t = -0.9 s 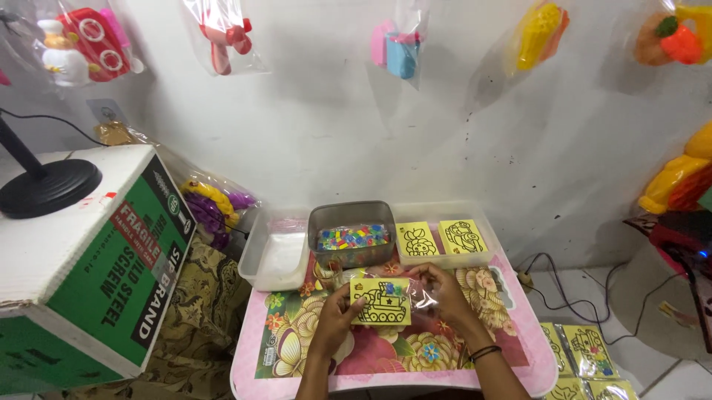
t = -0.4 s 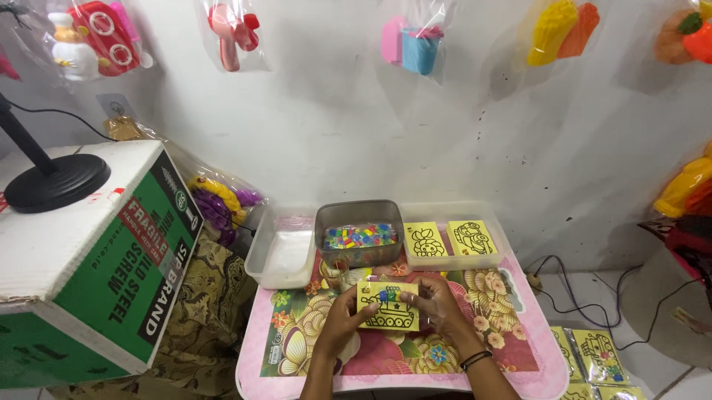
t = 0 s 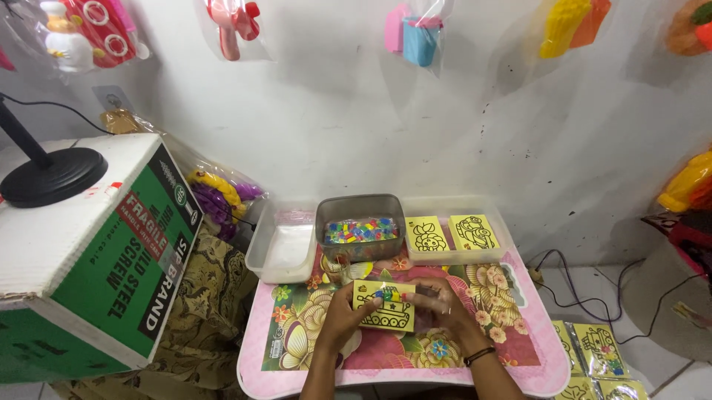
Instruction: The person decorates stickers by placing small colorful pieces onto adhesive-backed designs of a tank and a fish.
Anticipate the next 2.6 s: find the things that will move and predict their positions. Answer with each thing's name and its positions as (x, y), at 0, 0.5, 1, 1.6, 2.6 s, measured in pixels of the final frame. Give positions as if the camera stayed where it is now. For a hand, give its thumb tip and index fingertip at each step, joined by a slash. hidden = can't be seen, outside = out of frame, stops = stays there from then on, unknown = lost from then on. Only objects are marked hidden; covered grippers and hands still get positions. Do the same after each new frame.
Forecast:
left hand: (379, 301)/(379, 291) (378, 296)/(381, 299) (381, 297)/(385, 300) stops

